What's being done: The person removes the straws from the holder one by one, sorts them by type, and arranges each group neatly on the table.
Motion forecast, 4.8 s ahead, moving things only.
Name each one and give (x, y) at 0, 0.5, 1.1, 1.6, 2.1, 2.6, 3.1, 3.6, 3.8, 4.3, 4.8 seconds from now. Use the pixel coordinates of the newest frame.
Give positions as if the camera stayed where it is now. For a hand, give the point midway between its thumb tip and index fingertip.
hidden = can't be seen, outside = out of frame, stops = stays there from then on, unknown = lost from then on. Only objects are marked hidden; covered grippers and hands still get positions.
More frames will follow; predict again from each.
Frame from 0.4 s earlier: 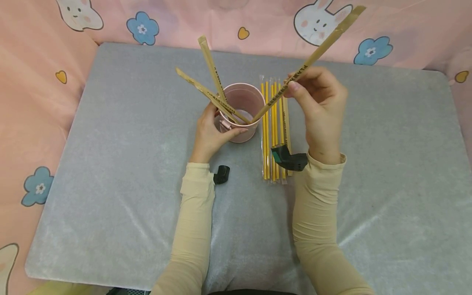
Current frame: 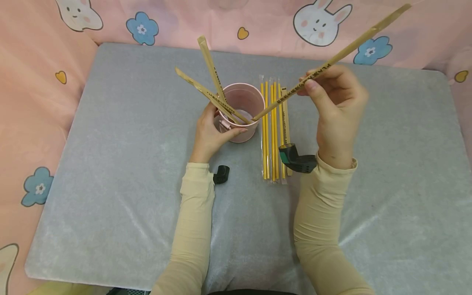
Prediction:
brown paper-wrapped straw: (324, 67) (348, 65) (352, 68) (350, 73) (339, 83) (328, 94) (319, 105) (312, 115) (310, 117) (303, 125) (298, 128)
right hand: (312, 79) (334, 78) (342, 81) (345, 82) (339, 91) (331, 98) (322, 105) (317, 111) (314, 112) (307, 118) (303, 120)

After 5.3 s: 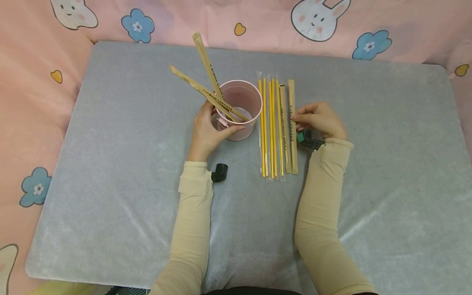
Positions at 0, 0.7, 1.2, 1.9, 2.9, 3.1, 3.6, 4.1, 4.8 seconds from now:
right hand: (298, 118) (296, 118) (297, 119) (297, 118) (297, 117) (297, 118) (297, 118) (298, 116) (293, 104)

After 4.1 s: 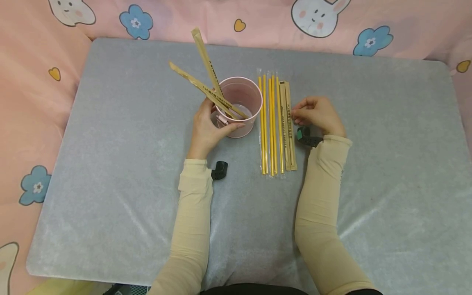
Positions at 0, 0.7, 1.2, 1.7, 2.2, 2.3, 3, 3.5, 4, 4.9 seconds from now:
right hand: (298, 113) (293, 101) (283, 94) (262, 94) (231, 106) (228, 107) (224, 107) (225, 104) (225, 105) (226, 109)

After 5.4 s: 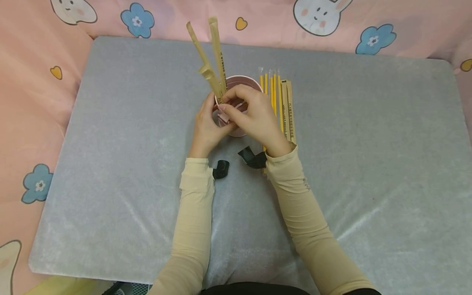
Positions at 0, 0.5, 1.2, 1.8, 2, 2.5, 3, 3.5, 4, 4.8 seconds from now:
brown paper-wrapped straw: (220, 95) (235, 85) (267, 72) (274, 68) (278, 67) (304, 63) (336, 59) (355, 58) (360, 61) (355, 67)
right hand: (230, 106) (242, 97) (267, 83) (276, 75) (280, 74) (304, 67) (338, 61) (354, 61) (360, 63) (355, 70)

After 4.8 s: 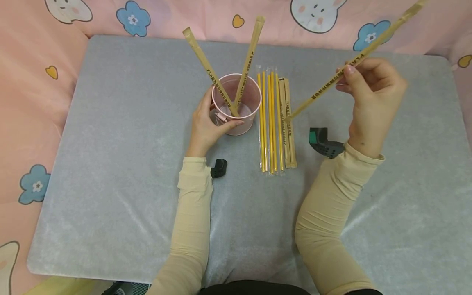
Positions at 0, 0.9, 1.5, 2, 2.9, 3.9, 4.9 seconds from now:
brown paper-wrapped straw: (352, 65) (330, 80) (314, 97) (307, 106) (304, 112) (299, 117) (297, 121)
right hand: (352, 67) (335, 79) (317, 91) (312, 98) (309, 101) (303, 105) (300, 108)

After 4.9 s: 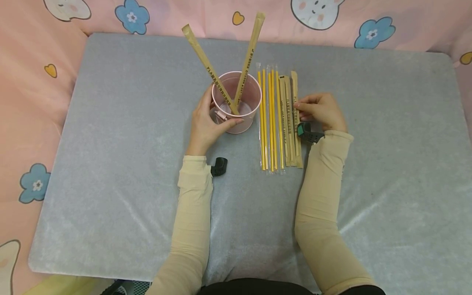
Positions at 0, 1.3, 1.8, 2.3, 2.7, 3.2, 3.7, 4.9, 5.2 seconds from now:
right hand: (300, 106) (301, 108) (300, 108) (300, 108) (302, 107) (304, 104) (301, 99) (269, 74) (262, 71)

